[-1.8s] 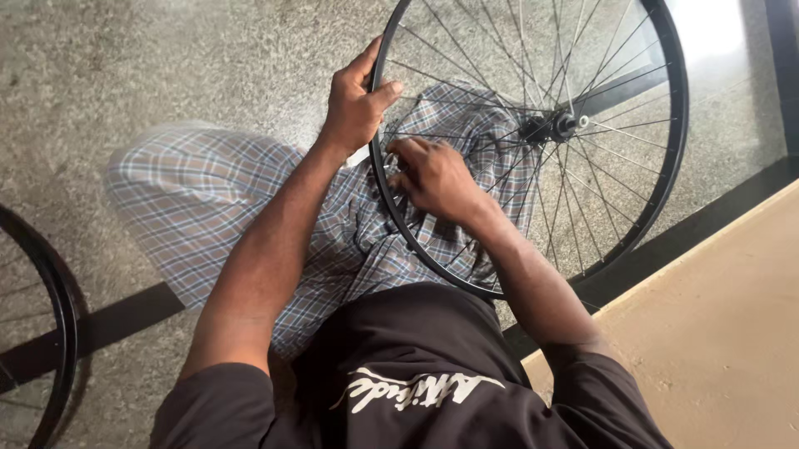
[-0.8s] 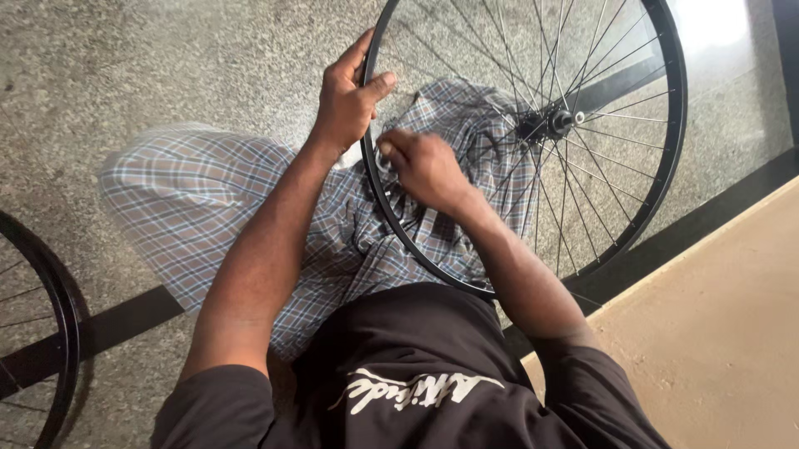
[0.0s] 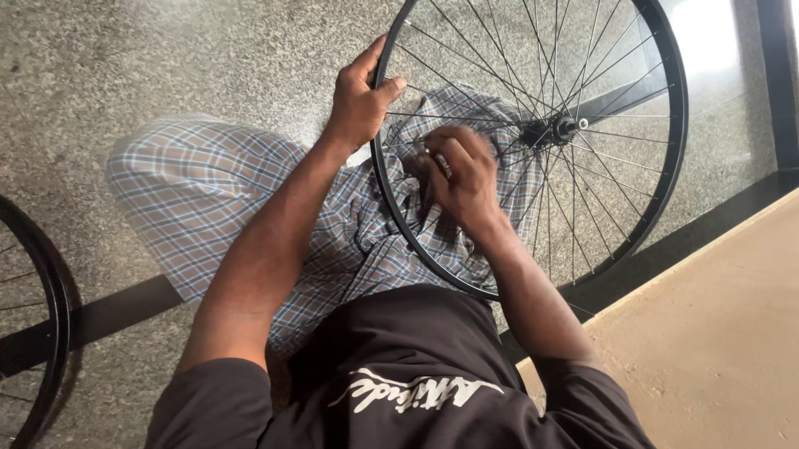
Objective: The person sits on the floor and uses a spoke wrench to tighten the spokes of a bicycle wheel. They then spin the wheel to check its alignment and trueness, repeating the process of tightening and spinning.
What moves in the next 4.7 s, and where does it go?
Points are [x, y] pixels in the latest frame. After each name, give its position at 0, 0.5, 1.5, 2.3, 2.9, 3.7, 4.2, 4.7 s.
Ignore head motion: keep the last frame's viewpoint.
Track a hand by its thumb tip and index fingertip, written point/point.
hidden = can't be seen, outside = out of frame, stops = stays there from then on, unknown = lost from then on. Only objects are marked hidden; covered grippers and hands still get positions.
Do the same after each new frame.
small metal spoke wrench: [434, 160] [396, 160] [401, 170] [391, 159] hidden hidden [398, 174] [389, 153]
left hand: [405, 80]/[389, 27] [405, 79]/[394, 25] [398, 62]/[388, 23] [390, 61]/[389, 36] [394, 72]/[383, 32] [399, 76]/[391, 38] [395, 66]/[385, 23] [396, 81]/[386, 34]
right hand: [420, 155]/[430, 150] [403, 173]/[394, 143] [400, 182]/[406, 171] [390, 168]/[394, 152] [406, 147]/[413, 141] [399, 158]/[399, 138] [392, 183]/[403, 167] [389, 160]/[390, 148]

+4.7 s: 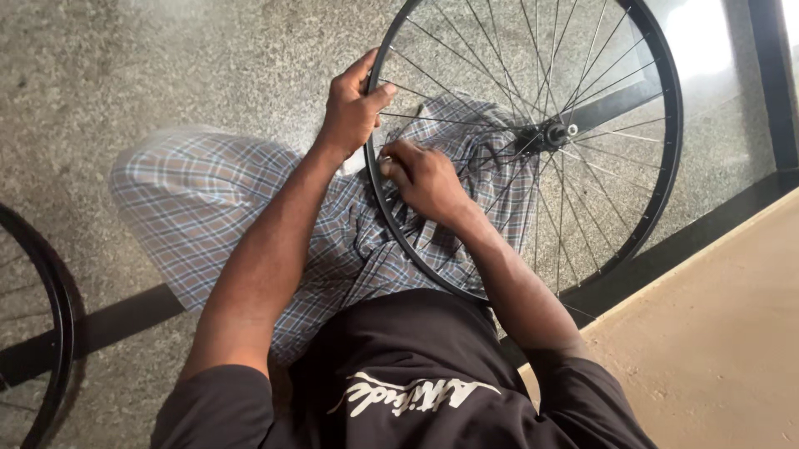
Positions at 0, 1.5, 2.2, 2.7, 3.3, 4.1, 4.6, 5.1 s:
black spoked bicycle wheel: [539, 136] [539, 138] [539, 140] [540, 140] [541, 136] outside outside outside
small metal spoke wrench: [386, 161] [385, 154] [392, 152] [387, 147] [394, 118] outside outside outside
left hand: [391, 90]/[381, 45] [392, 95]/[378, 51] [391, 97]/[380, 57] [392, 95]/[380, 54] [392, 90]/[377, 65] unknown
right hand: [386, 168]/[387, 156] [383, 155]/[383, 146] [388, 161]/[403, 138] [385, 158]/[389, 136] [429, 140]/[433, 137] [427, 13]/outside outside [449, 4]/outside

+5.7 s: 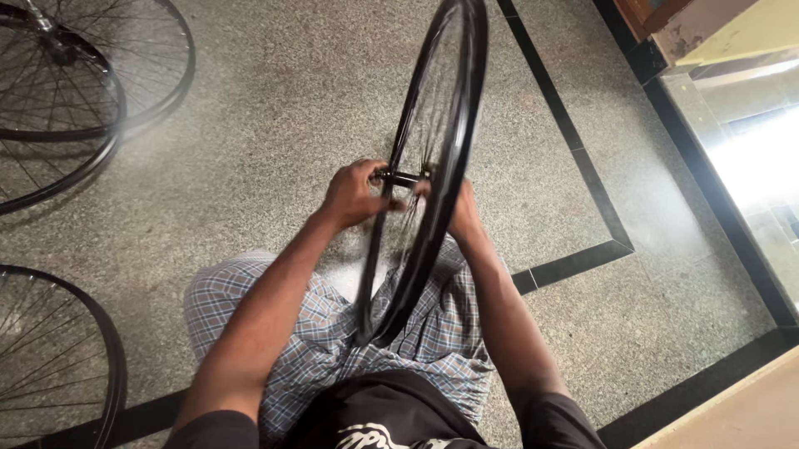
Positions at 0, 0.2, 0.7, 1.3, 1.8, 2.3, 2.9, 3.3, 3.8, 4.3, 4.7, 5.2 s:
black spoked bicycle wheel: [407, 180] [404, 180] [397, 179] [396, 180] [397, 183] [400, 185] [398, 184] [402, 186] [404, 185] [407, 188] [408, 189] [418, 195]
left hand: [406, 207]/[384, 169] [389, 151]/[376, 174] [368, 157]/[364, 164] [367, 157]/[363, 166] [369, 163]/[366, 167] [370, 162]/[368, 169] [370, 163]/[369, 172] [374, 162]/[372, 168] [377, 162]/[374, 171] [381, 164]/[378, 171] [383, 164]/[380, 169] [403, 195]/[390, 175]
right hand: [416, 181]/[425, 183] [435, 161]/[428, 166] [427, 168]/[424, 180] [426, 175]/[424, 173] [431, 180]/[424, 184] [426, 181]/[424, 179] [429, 176]/[422, 186] [425, 185]/[429, 181] [428, 184]/[430, 182] [442, 180]/[437, 197] [432, 186]/[433, 186] [451, 187]/[437, 192]

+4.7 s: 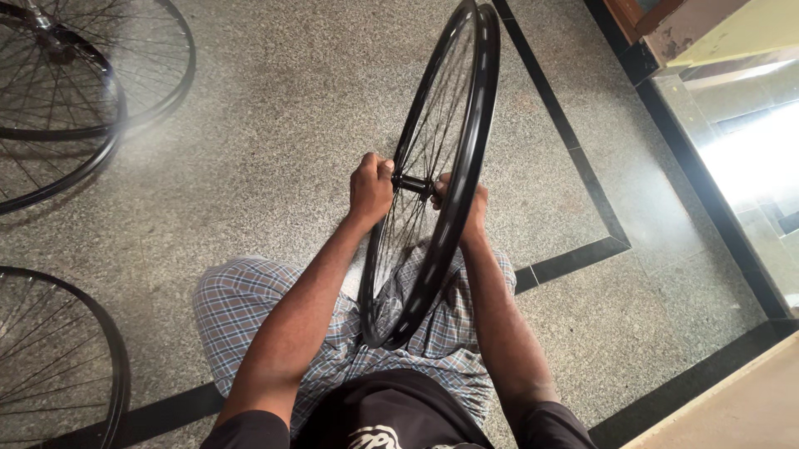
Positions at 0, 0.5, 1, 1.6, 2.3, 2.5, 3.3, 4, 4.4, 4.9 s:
black spoked bicycle wheel: [416, 185] [426, 191] [412, 177] [453, 169] [515, 143] [533, 141] [588, 117] [701, 113] [733, 91] [756, 67]
small metal spoke wrench: hidden hidden [465, 173] [497, 179] [586, 307] [590, 319] [608, 371] [602, 378] [606, 378] [692, 258]
left hand: [391, 160]/[387, 166] [412, 190]/[398, 170] [404, 184]/[397, 166] [444, 275]/[430, 214] [471, 214]/[483, 181] [489, 203]/[512, 173] [558, 197]/[585, 174] [655, 183]/[682, 149] [723, 157]/[739, 136] [735, 128]/[739, 106]
right hand: [440, 182]/[440, 182] [458, 182]/[444, 188] [441, 176]/[445, 173] [477, 178]/[478, 176] [570, 303]/[570, 295] [570, 317]/[561, 313] [599, 361]/[613, 366] [590, 368]/[604, 369] [596, 360]/[614, 365] [762, 146]/[767, 139]

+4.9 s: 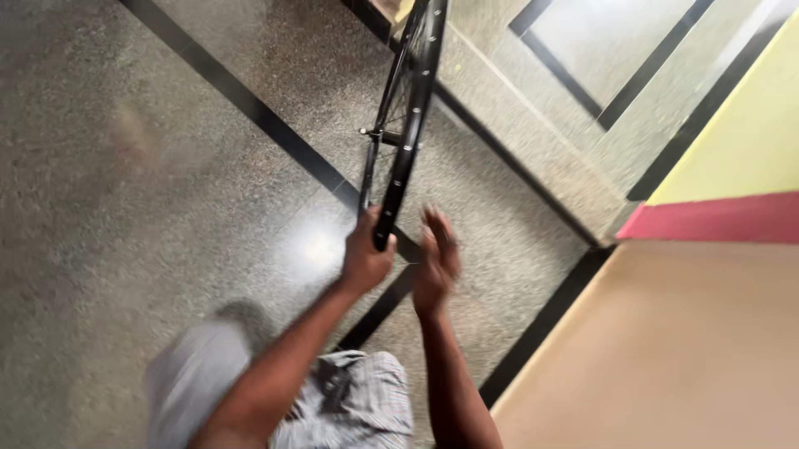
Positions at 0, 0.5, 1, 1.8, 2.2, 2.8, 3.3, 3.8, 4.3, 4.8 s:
black spoked bicycle wheel: [393, 137] [399, 110] [374, 72] [397, 138] [443, 172] [463, 157] stops
small metal spoke wrench: [438, 326] [437, 184] [428, 170] [503, 200] [583, 169] [580, 136] [573, 111] [570, 113] [571, 117] [561, 110]
left hand: [394, 232]/[388, 203] [406, 247]/[407, 209] [419, 111]/[408, 64] [351, 196]/[351, 201] [369, 225]/[367, 238] [376, 197]/[373, 208] [383, 180]/[373, 188] [376, 185]/[370, 199] [379, 183]/[375, 198] [382, 187]/[375, 200]
right hand: [427, 240]/[437, 219] [385, 175]/[404, 172] [379, 175]/[394, 166] [448, 199]/[471, 195] [547, 178]/[560, 175] [561, 140]/[562, 145] [565, 109]/[559, 124] [566, 112]/[557, 126] [569, 117]/[561, 133] [557, 111]/[553, 126]

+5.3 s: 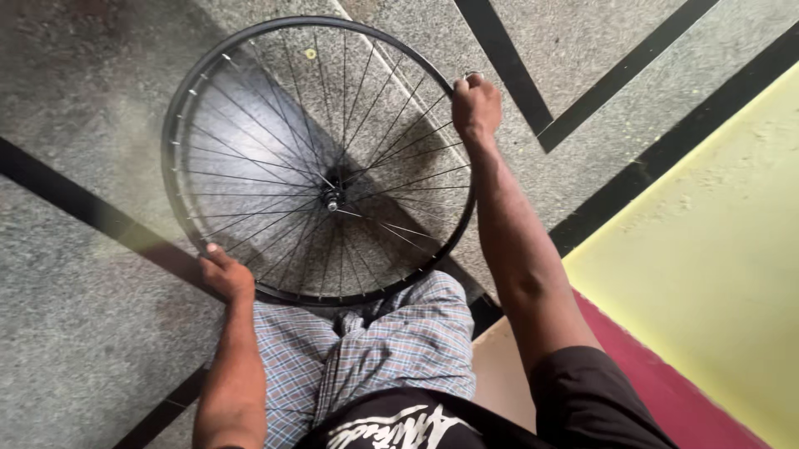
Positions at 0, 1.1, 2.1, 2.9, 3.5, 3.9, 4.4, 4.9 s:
black spoked bicycle wheel: [332, 187] [337, 187] [340, 181] [235, 362] [228, 336] [240, 309] [248, 282] [244, 287]
small metal spoke wrench: [472, 76] [485, 71] [503, 65] outside [293, 353] [283, 307] [274, 267] [275, 272]
left hand: [213, 246]/[217, 253] [224, 248]/[230, 261] [221, 235]/[222, 234] [246, 310]/[178, 305] [263, 367]/[180, 321] [205, 315]/[211, 291] [197, 275]/[200, 269] [195, 280]/[199, 276]
right hand: [463, 81]/[465, 88] [471, 73]/[472, 80] [491, 75]/[491, 87] outside/[273, 414] [266, 333]/[245, 315] [251, 312]/[266, 302] [266, 279]/[260, 284] [267, 287]/[258, 285]

